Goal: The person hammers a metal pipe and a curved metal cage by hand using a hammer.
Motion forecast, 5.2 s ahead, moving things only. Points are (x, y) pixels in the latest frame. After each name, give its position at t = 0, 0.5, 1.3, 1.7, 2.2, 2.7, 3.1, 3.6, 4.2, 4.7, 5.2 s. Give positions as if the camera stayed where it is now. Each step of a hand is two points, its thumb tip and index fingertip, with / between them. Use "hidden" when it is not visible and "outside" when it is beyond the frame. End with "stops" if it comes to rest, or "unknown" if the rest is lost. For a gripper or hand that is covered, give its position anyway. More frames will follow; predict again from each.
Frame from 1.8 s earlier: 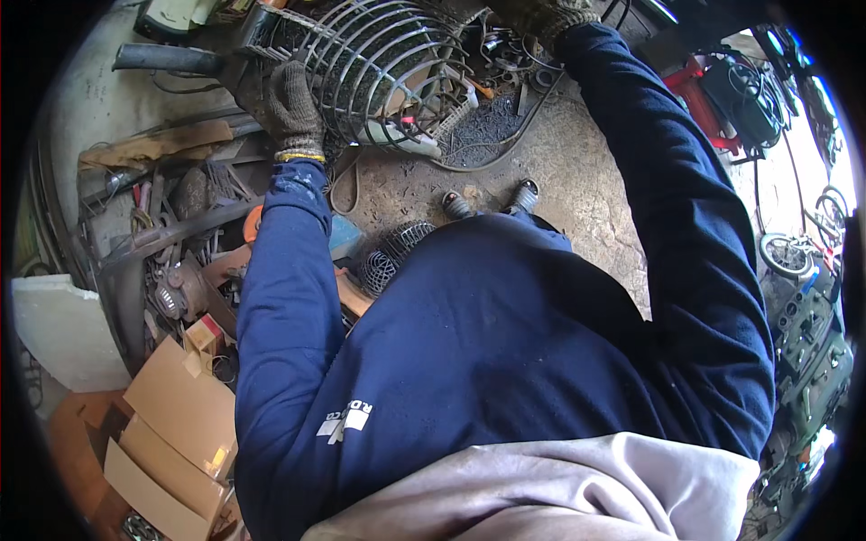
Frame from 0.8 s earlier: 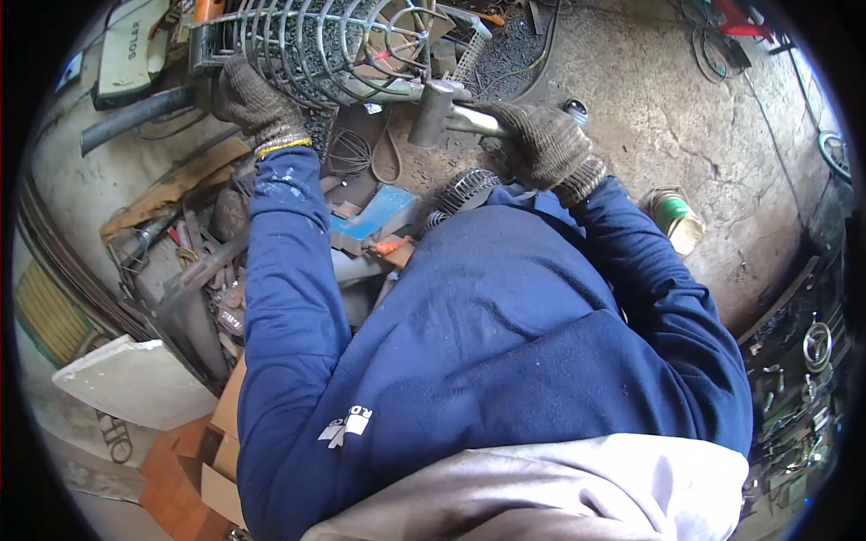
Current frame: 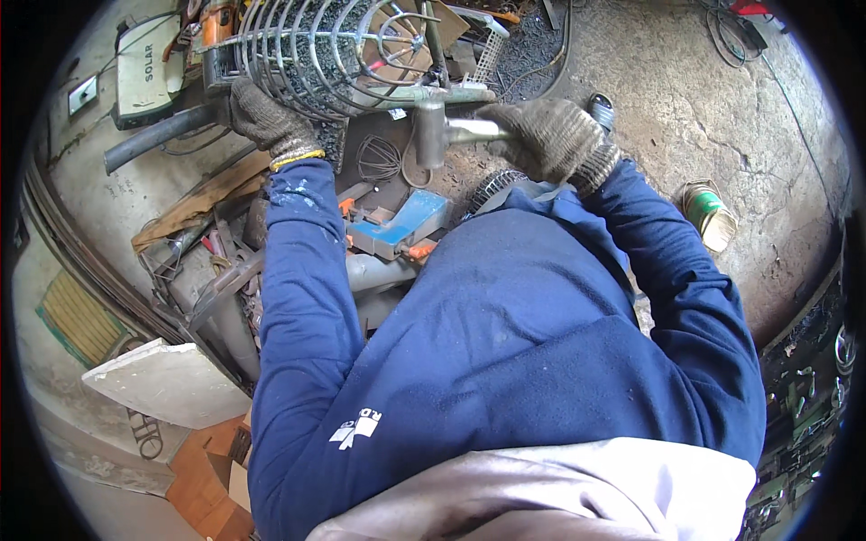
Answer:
steel hammer: (467, 131) (467, 126) (464, 118) (463, 122) (483, 140) (540, 28) (511, 36) (511, 20) (537, 74) (469, 141) (468, 119)
left hand: (236, 87)/(249, 73) (236, 91)/(246, 77) (236, 91)/(249, 76) (235, 92)/(247, 78) (237, 89)/(245, 77) (230, 99)/(243, 76) (230, 103)/(245, 81) (233, 100)/(243, 80) (239, 92)/(247, 77) stops
right hand: (498, 140)/(480, 103) (501, 141)/(489, 108) (490, 135)/(481, 96) (494, 132)/(482, 97) (507, 168)/(496, 117) (551, 48)/(533, 49) (524, 59)/(514, 63) (525, 42)/(513, 53) (540, 107)/(538, 73) (487, 158)/(475, 117) (481, 140)/(469, 102)

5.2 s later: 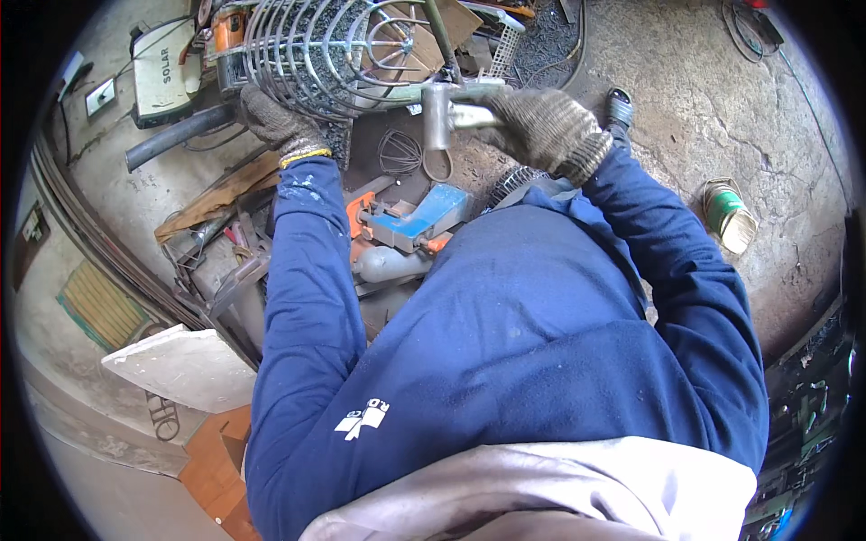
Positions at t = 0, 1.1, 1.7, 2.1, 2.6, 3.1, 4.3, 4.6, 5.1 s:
curved metal wire cage: (333, 51) (345, 56) (346, 56) (346, 59) (347, 60) (344, 68) (336, 63) stops
steel hammer: (470, 116) (514, 8) outside outside outside (531, 31) (483, 91) (508, 88) (484, 108)
left hand: (246, 94)/(254, 79) (251, 103)/(263, 80) (253, 108)/(263, 88) (256, 108)/(267, 87) (253, 109)/(266, 90) (251, 111)/(261, 91) (275, 74)/(262, 73) stops
right hand: (482, 136)/(471, 99) (521, 20)/(510, 43) outside/(487, 24) (501, 2)/(501, 26) outside (535, 41)/(532, 60) (470, 111)/(470, 109) (490, 116)/(478, 111) (474, 132)/(471, 116)

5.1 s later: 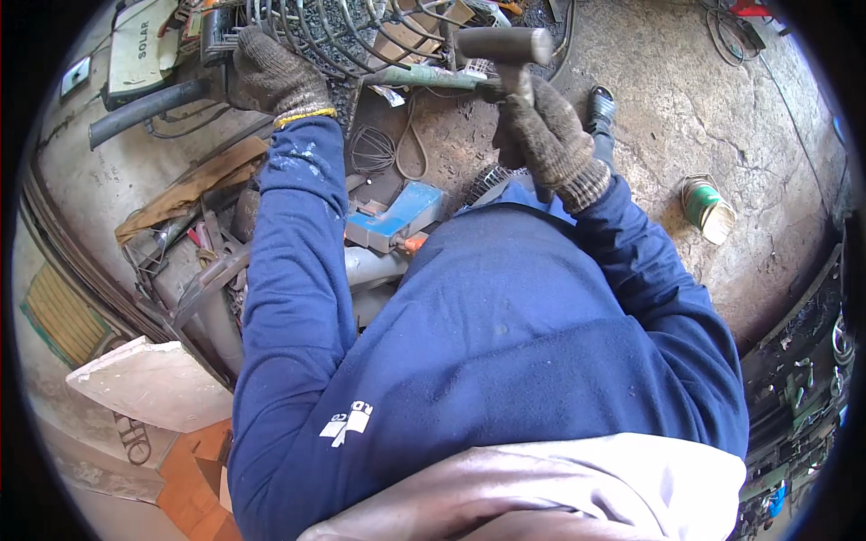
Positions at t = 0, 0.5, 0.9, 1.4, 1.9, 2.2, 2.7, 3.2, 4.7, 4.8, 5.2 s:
steel hammer: (516, 78) (531, 75) (568, 37) (568, 30) (587, 45) (582, 42) outside outside (591, 40) (591, 41) (577, 6)
left hand: (265, 35)/(250, 29) (268, 35)/(254, 29) (253, 48)/(249, 42) (240, 66)/(252, 58) (243, 67)/(245, 54) (243, 68)/(247, 54) (243, 75)/(258, 57) (243, 88)/(260, 67) (253, 54)/(242, 52) (255, 53)/(243, 51) (249, 60)/(244, 54)
right hand: (508, 100)/(495, 88) (517, 88)/(507, 83) (557, 47)/(542, 49) (563, 41)/(552, 47) (576, 56)/(564, 64) (573, 53)/(562, 64) outside/(517, 19) outside (589, 59)/(580, 54) (589, 57)/(581, 54) (579, 11)/(569, 29)

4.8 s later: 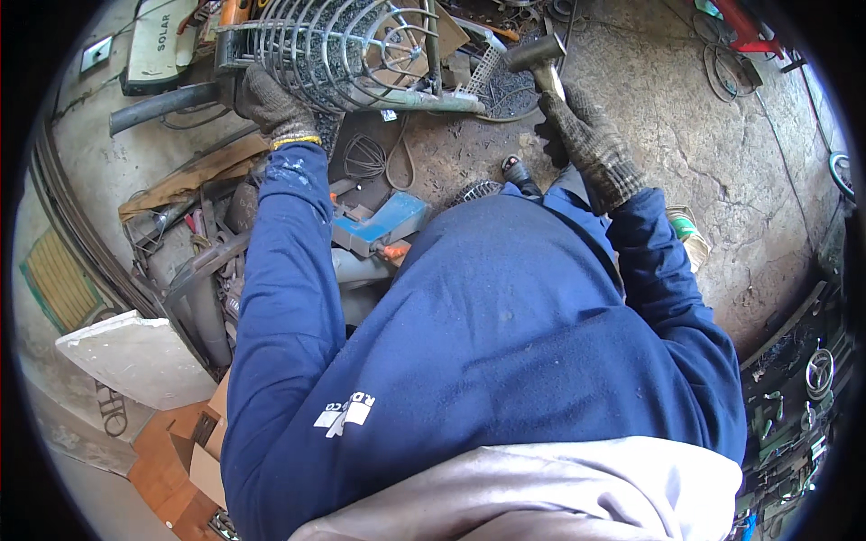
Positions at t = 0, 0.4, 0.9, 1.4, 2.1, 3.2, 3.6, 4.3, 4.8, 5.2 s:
curved metal wire cage: (344, 47) (342, 50) (342, 63) (340, 65) (338, 68) (337, 67) (336, 60) (332, 68) (343, 63) (345, 50)
steel hammer: (549, 84) (536, 52) outside outside outside (500, 10) outside outside (556, 53) (543, 20)
left hand: (264, 73)/(253, 67) (258, 77)/(255, 68) (255, 92)/(263, 75) (255, 95)/(267, 81) (254, 101)/(269, 90) (247, 99)/(267, 78) (257, 86)/(276, 66) (275, 87)/(272, 84) (251, 97)/(270, 79) (247, 70)/(256, 65)
right hand: (542, 100)/(542, 94) (532, 59)/(530, 72) (508, 6)/(505, 20) outside/(500, 17) outside (494, 4)/(492, 19) outside/(492, 7) outside/(512, 11) (543, 64)/(547, 74) (532, 33)/(535, 41)

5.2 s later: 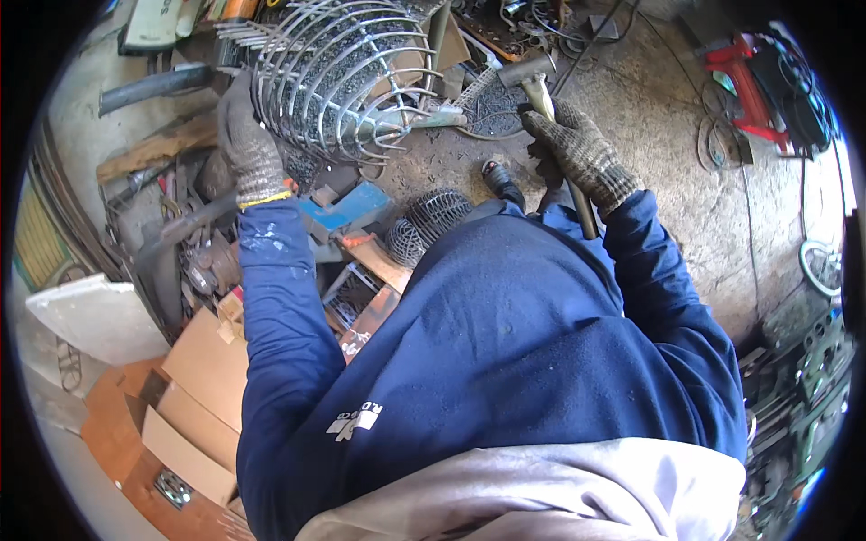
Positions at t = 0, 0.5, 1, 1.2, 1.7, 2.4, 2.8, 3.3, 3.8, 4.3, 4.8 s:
curved metal wire cage: (341, 78) (343, 96) (343, 97) (347, 95) (345, 103) stops
steel hammer: (540, 100) (502, 67) (508, 20) (510, 40) (503, 62) (500, 65) (480, 41) (493, 24) (509, 52) (494, 49) (491, 46)
left hand: (241, 87)/(251, 75) (254, 84)/(252, 78) (256, 89)/(252, 83) (256, 90)/(254, 84) (255, 95)/(250, 90) (252, 101)/(250, 86) (250, 94)/(251, 87) (251, 91)/(250, 88) (245, 97)/(247, 92) (251, 93)/(252, 89) (244, 99)/(248, 94)
right hand: (523, 116)/(526, 116) (499, 81)/(493, 85) (493, 56)/(491, 57) (504, 57)/(500, 62) (496, 80)/(497, 88) (495, 85)/(486, 73) (471, 55)/(475, 49) (483, 43)/(483, 45) (500, 71)/(499, 73) (489, 75)/(486, 61) (469, 66)/(468, 48)

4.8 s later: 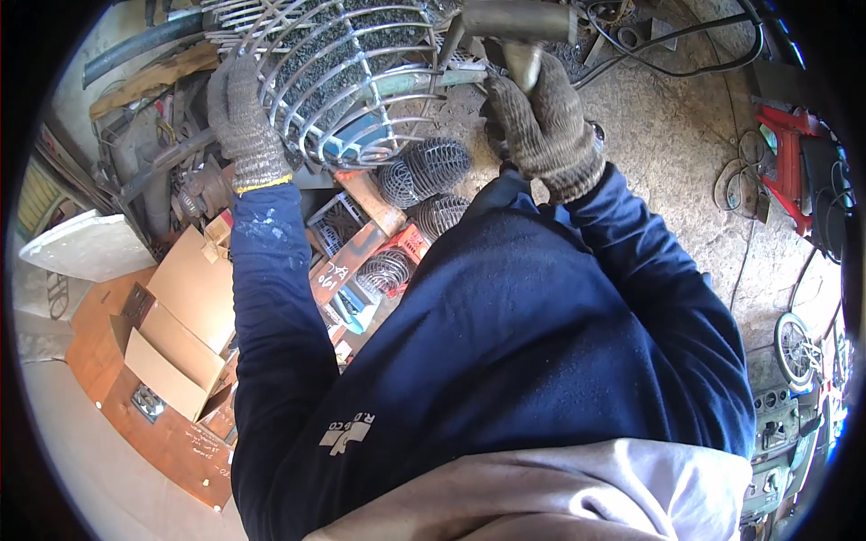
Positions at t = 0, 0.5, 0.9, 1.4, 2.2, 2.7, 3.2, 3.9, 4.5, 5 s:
steel hammer: (522, 64) (519, 70) (496, 72) (553, 71) (566, 116) (507, 85) (494, 27) (538, 40) (536, 48) (505, 4)
left hand: (234, 69)/(242, 58) (234, 69)/(241, 57) (235, 70)/(241, 60) (241, 66)/(243, 57) (231, 58)/(246, 43) (221, 77)/(229, 73) (221, 80)/(234, 67) (240, 66)/(240, 58) stops
right hand: (487, 84)/(495, 55) (493, 90)/(505, 65) (476, 89)/(480, 53) (521, 88)/(523, 61) (542, 128)/(547, 106) (476, 101)/(482, 64) (447, 48)/(479, 6) (491, 46)/(503, 15) (502, 68)/(515, 6) (469, 20)/outside

